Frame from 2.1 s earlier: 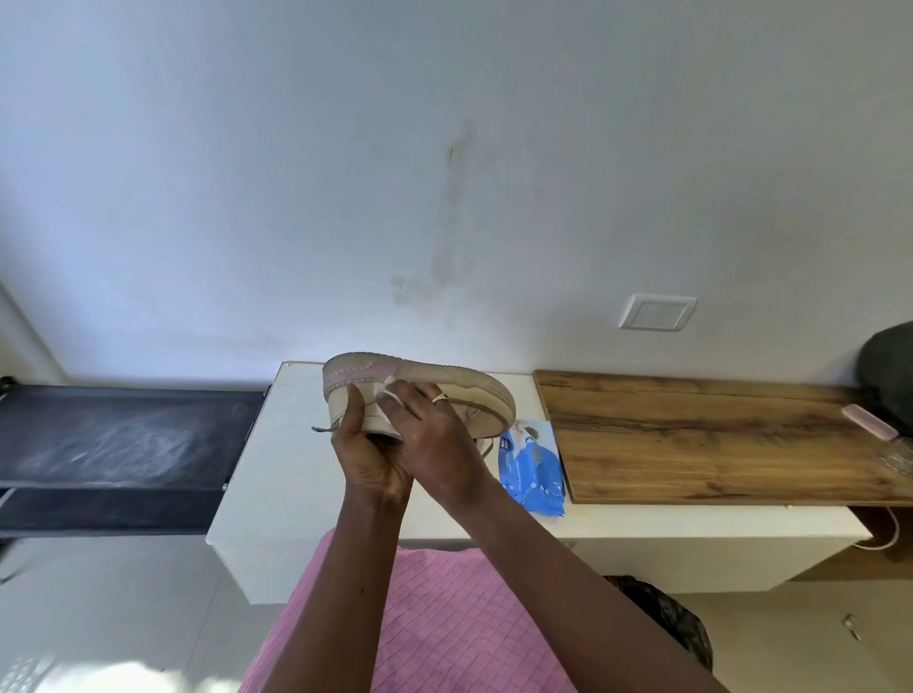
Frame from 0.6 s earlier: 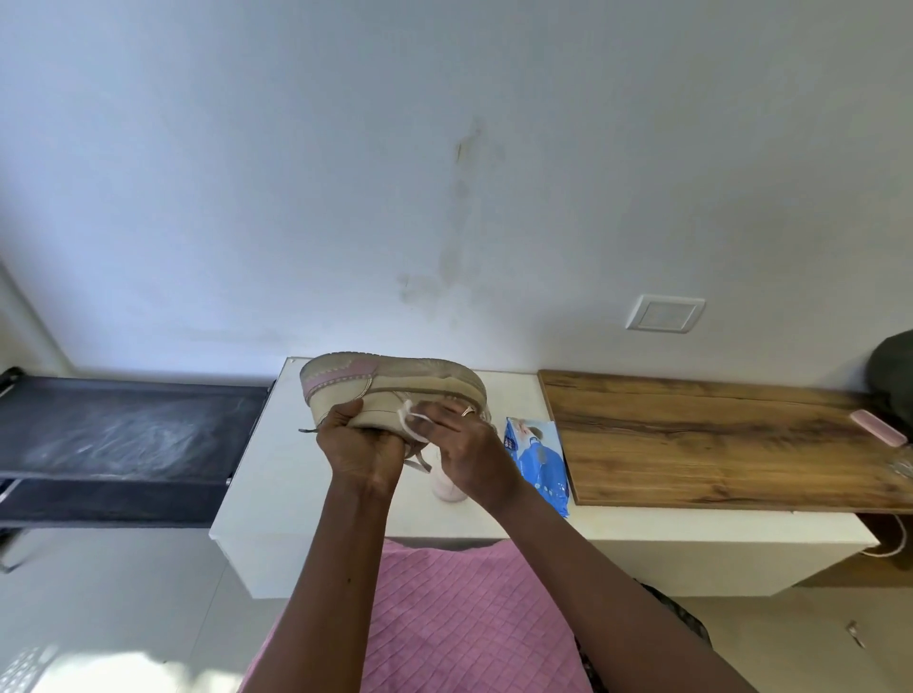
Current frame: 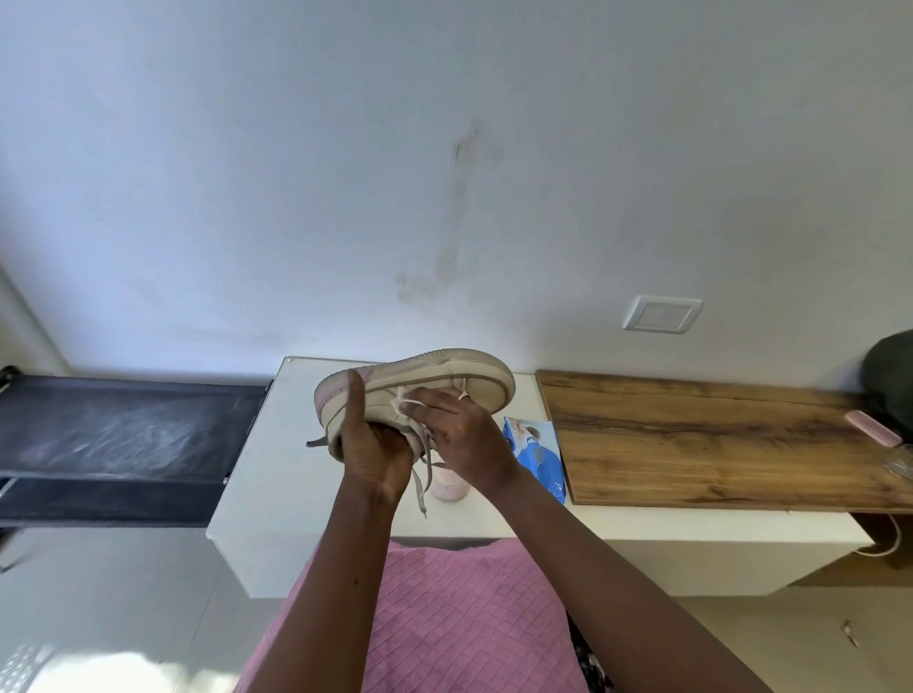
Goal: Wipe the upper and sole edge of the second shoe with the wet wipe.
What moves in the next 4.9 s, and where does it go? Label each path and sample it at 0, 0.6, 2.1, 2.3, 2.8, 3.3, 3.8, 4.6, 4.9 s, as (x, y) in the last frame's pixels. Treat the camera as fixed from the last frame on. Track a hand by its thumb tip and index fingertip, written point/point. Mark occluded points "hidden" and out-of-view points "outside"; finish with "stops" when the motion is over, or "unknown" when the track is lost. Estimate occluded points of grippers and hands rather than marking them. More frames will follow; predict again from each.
beige and pink sneaker: (407, 396) (404, 386) (389, 369) (381, 370) (398, 373) (418, 365) (395, 388) (391, 395) (394, 395)
white wet wipe: (402, 403) (436, 369) (490, 326) (456, 328) (433, 339) (379, 384) (455, 327) (434, 340) (391, 346)
left hand: (362, 373)/(410, 371) (416, 406)/(414, 388) (412, 416)/(409, 412) (412, 417)/(396, 405) (408, 403)/(400, 369) (379, 387)/(401, 377) (414, 401)/(435, 401) (451, 435)/(447, 452) (461, 431)/(448, 435)
right hand: (423, 409)/(401, 398) (456, 386)/(431, 370) (503, 346)/(486, 327) (464, 359)/(451, 333) (448, 357)/(432, 339) (389, 386)/(381, 392) (466, 348)/(451, 329) (450, 354)/(431, 345) (420, 365)/(391, 361)

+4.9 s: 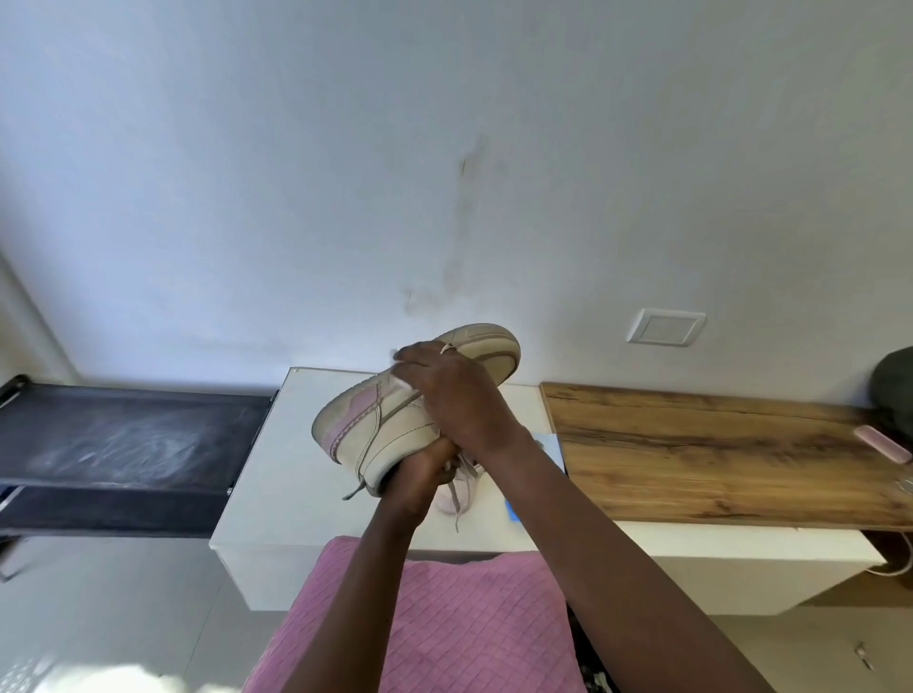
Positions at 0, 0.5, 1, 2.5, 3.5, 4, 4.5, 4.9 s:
beige and pink sneaker: (399, 407) (406, 395) (396, 399) (413, 397) (395, 394) (386, 424) (381, 447) (379, 446)
white wet wipe: (397, 359) (510, 324) (441, 348) (485, 319) (452, 329) (438, 405) (438, 425) (443, 424)
left hand: (465, 443)/(453, 447) (454, 433)/(464, 437) (435, 428)/(439, 436) (393, 422)/(415, 395) (369, 411)/(382, 389) (373, 409)/(381, 400) (369, 424)/(373, 417) (382, 427)/(391, 431)
right hand: (425, 377)/(396, 373) (517, 345)/(507, 325) (462, 372)/(441, 349) (491, 320)/(484, 306) (468, 360)/(460, 327) (448, 421)/(441, 404) (442, 445)/(438, 426) (447, 438)/(448, 416)

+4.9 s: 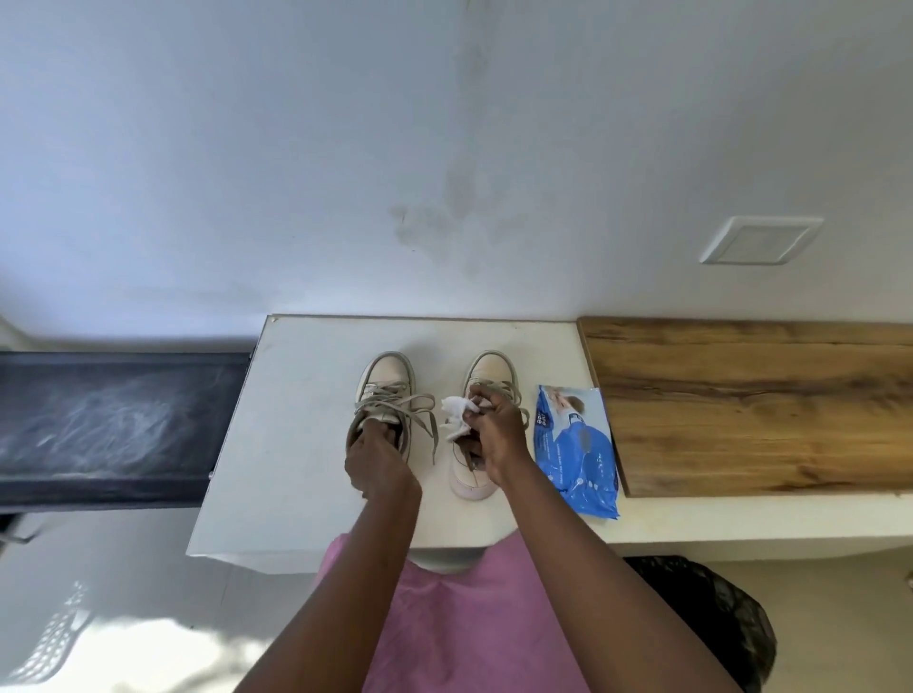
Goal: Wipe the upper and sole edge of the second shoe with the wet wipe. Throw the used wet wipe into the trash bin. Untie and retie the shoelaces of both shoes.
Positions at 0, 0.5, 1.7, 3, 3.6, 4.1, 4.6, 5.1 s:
white wet wipe: (456, 416) (630, 492) (707, 672) hidden hidden hidden hidden hidden
left hand: (375, 415)/(388, 418) (607, 463)/(610, 480) (656, 492)/(668, 490) (469, 384)/(484, 385) (467, 397)/(473, 389) (456, 383)/(472, 382) (450, 377)/(467, 371) (458, 387)/(460, 381)
right hand: (463, 418)/(463, 390) (627, 487)/(608, 475) (713, 518)/(686, 504) (509, 388)/(496, 388) (513, 395)/(501, 388) (514, 398)/(502, 390) (516, 382)/(500, 375) (511, 394)/(503, 384)

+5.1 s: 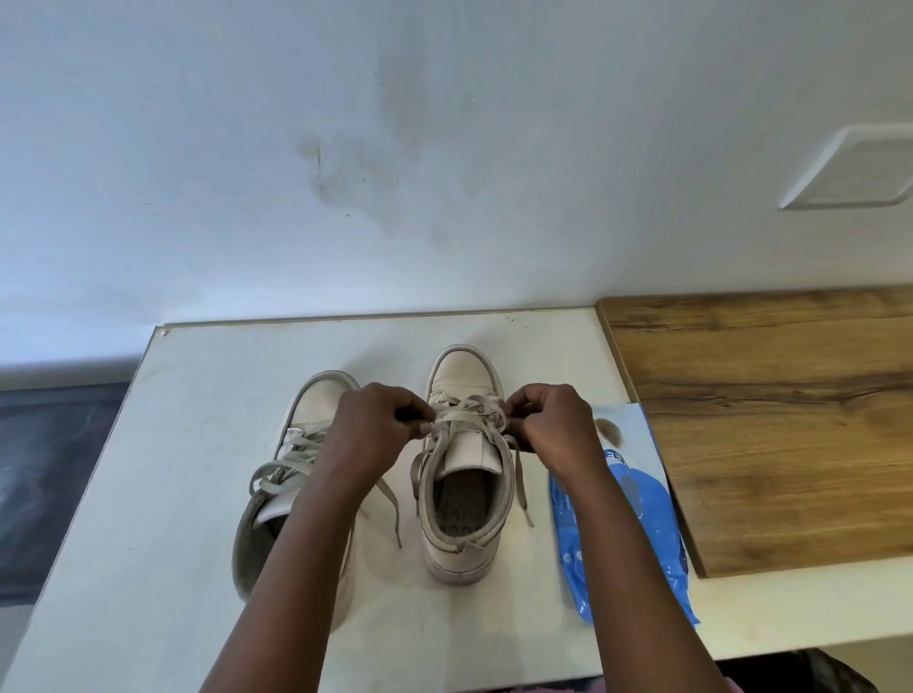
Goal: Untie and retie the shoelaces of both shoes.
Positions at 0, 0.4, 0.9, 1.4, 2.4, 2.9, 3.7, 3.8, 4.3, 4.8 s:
beige and pink sneaker: (464, 463) (463, 464) (465, 461) (467, 457) (470, 456) (471, 454) (477, 450) (477, 450) (456, 442) (451, 438)
left hand: (429, 425)/(432, 415) (422, 409)/(437, 408) (431, 417)/(437, 415) (437, 417)/(443, 414) (443, 432)/(458, 422) (452, 436)/(454, 425) (441, 424)/(446, 415) (450, 427)/(453, 416) (396, 401)/(421, 389) (430, 437)/(416, 390)
right hand: (513, 426)/(499, 416) (515, 409)/(496, 407) (497, 429)/(483, 410) (492, 426)/(487, 406) (502, 409)/(494, 405) (523, 437)/(499, 415) (514, 421)/(508, 403) (512, 414)/(505, 406) (511, 401)/(502, 403) (499, 415)/(501, 415)

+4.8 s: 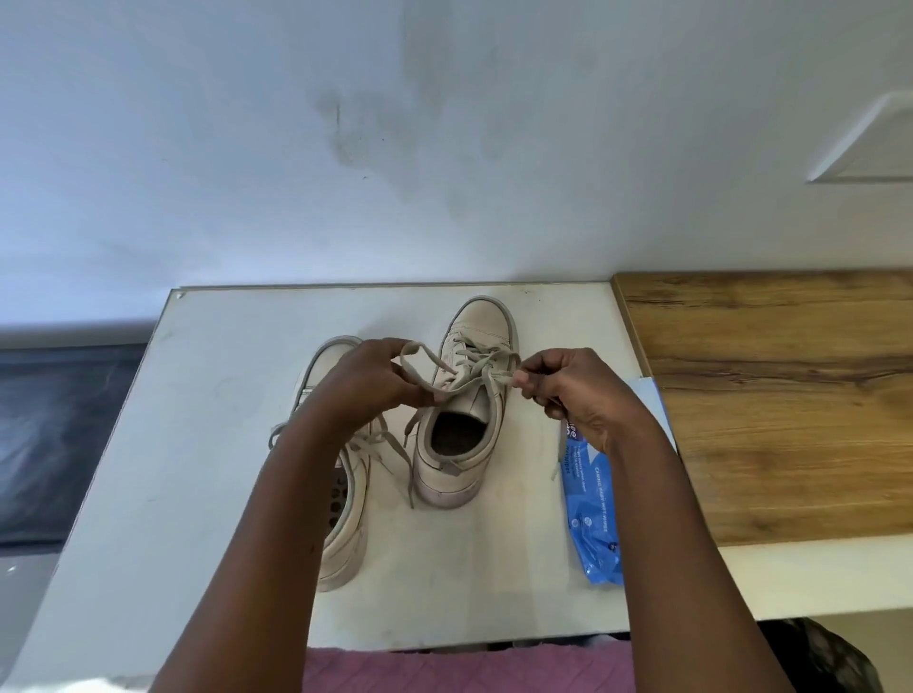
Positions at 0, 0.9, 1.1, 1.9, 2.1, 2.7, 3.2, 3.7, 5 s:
beige and pink sneaker: (465, 403) (465, 402) (464, 402) (471, 410) (471, 410) (459, 422) (459, 426) (455, 435) (460, 435)
left hand: (445, 401)/(431, 355) (255, 320)/(270, 313) (404, 343)/(411, 330) (440, 390)/(450, 400) (470, 378)/(450, 403) (454, 375)/(442, 393) (449, 356)/(463, 359) (453, 369)/(449, 367) (436, 392)/(443, 383)
right hand: (513, 382)/(515, 382) (689, 367)/(680, 364) (561, 357)/(555, 348) (529, 356)/(510, 372) (498, 381)/(502, 383) (505, 373)/(504, 389) (505, 364)/(484, 358) (485, 377)/(468, 372) (495, 383)/(466, 373)

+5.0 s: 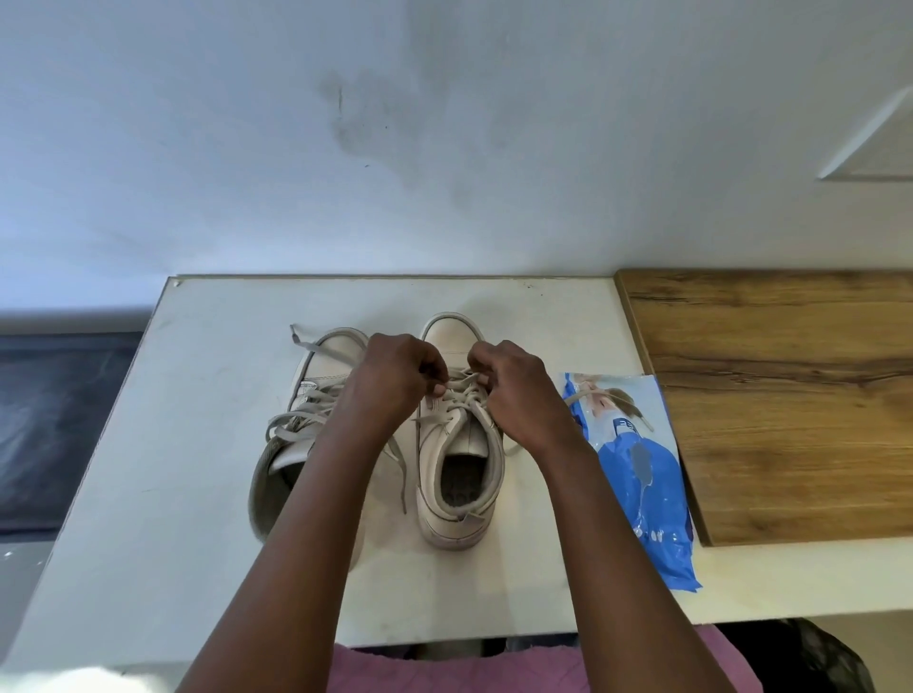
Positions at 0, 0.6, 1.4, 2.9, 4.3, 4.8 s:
beige and pink sneaker: (459, 430) (460, 427) (459, 426) (464, 422) (456, 437) (459, 451)
left hand: (436, 386)/(443, 377) (440, 379)/(444, 371) (447, 399)/(448, 381) (454, 390)/(448, 389) (436, 360)/(449, 355) (495, 332)/(495, 361)
right hand: (496, 378)/(467, 367) (483, 372)/(469, 365) (483, 387)/(464, 378) (492, 374)/(480, 376) (482, 375)/(495, 365) (479, 302)/(495, 258)

